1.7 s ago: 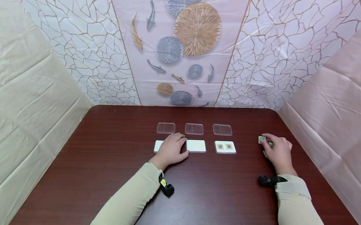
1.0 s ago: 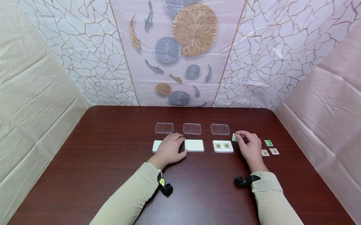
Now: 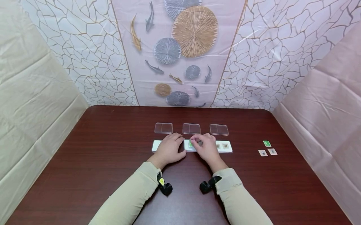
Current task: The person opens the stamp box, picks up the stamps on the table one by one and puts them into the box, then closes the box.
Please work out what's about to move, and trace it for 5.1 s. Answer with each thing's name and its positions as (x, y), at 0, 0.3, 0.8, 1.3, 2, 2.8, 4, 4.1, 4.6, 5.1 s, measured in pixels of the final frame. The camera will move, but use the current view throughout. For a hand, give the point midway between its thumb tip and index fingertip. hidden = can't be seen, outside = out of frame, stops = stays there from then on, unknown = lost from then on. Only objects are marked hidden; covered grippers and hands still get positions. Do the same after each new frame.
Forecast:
green postage stamp: (267, 144) (267, 144) (267, 144) (267, 144) (267, 143) (267, 143) (266, 141) (264, 140) (249, 137) (224, 137)
right hand: (195, 139) (191, 141) (190, 141) (196, 138) (251, 136) (272, 142) (270, 139) (267, 137) (252, 135) (228, 135)

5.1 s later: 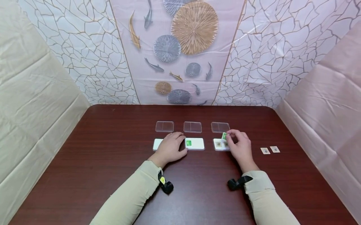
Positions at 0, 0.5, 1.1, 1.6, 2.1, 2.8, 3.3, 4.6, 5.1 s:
green postage stamp: (225, 136) (203, 140) (199, 143) stops
left hand: (189, 142) (189, 142) (189, 142) (189, 142) (189, 142) (172, 143) (165, 143) stops
right hand: (230, 134) (208, 138) (202, 141) (201, 140) (202, 139) (228, 135) (262, 140) (266, 148) (266, 147)

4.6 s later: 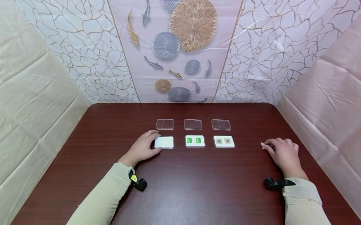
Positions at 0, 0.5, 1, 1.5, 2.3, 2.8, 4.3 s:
beige postage stamp: (265, 146) (264, 146) (259, 140) (225, 133) (176, 138) (163, 143) (159, 142)
right hand: (266, 145) (266, 144) (265, 136) (231, 130) (181, 135) (167, 139) (163, 138)

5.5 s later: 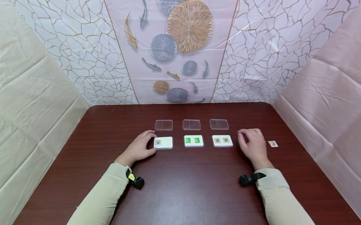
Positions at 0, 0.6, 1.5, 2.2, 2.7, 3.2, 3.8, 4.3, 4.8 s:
beige postage stamp: (273, 144) (273, 144) (271, 142) (244, 133) (212, 130) (187, 132) (168, 139) (166, 141) (166, 141)
right hand: (242, 132) (275, 139) (275, 138) (250, 130) (217, 127) (192, 129) (172, 136) (169, 139) (169, 138)

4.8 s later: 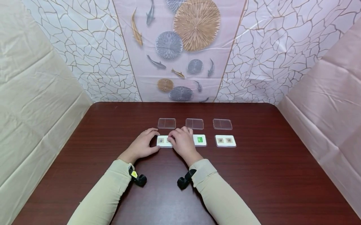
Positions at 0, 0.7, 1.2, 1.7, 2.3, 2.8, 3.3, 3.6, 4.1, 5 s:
clear plastic box lid: (167, 123) (167, 123) (166, 126) (167, 133) (165, 139) (165, 141) (165, 141) (165, 141) (165, 142) (162, 142)
right hand: (172, 137) (173, 123) (173, 126) (174, 133) (173, 139) (173, 141) (173, 142) (173, 142) (173, 142) (197, 124)

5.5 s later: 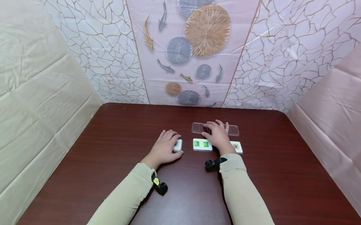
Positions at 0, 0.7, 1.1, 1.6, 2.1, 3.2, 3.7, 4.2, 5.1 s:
clear plastic box lid: (201, 128) (201, 128) (203, 131) (203, 139) (202, 144) (202, 144) (203, 144) (206, 143) (206, 143)
left hand: (185, 143) (194, 143) (195, 143) (198, 142) (199, 143) (199, 142) (200, 143) (212, 145) (219, 147)
right hand: (206, 129) (206, 130) (209, 135) (209, 143) (210, 147) (208, 146) (208, 144) (228, 131) (238, 133)

